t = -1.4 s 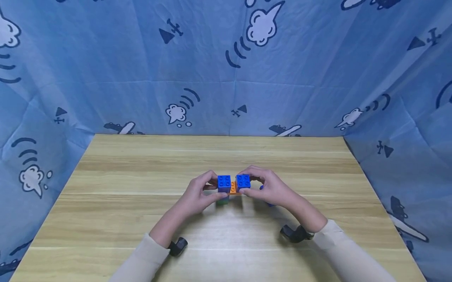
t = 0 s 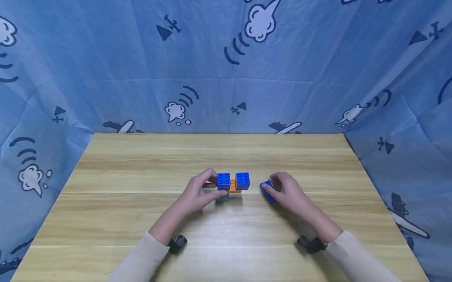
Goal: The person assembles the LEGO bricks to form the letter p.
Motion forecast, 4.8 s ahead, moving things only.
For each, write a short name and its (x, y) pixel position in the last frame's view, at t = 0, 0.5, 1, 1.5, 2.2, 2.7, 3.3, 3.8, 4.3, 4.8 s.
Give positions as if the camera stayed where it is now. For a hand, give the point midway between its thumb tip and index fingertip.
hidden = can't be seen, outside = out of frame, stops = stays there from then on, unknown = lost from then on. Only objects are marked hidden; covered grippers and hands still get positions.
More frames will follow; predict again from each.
long blue 2x4 LEGO brick: (268, 192) (270, 191) (272, 186) (270, 178) (263, 169) (252, 165) (241, 171) (236, 173) (234, 174) (232, 175)
right hand: (275, 182) (275, 191) (278, 186) (276, 177) (268, 169) (256, 166) (244, 172) (240, 175) (237, 177) (235, 177)

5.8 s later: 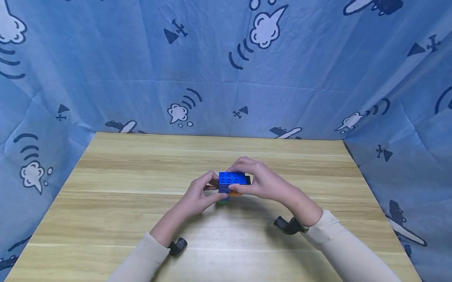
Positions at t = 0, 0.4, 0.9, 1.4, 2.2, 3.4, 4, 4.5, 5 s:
left hand: (232, 190) (233, 189) (232, 190) (233, 191) (232, 178) (232, 182) stops
right hand: (236, 181) (236, 182) (237, 182) (251, 184) (254, 183) (249, 189) stops

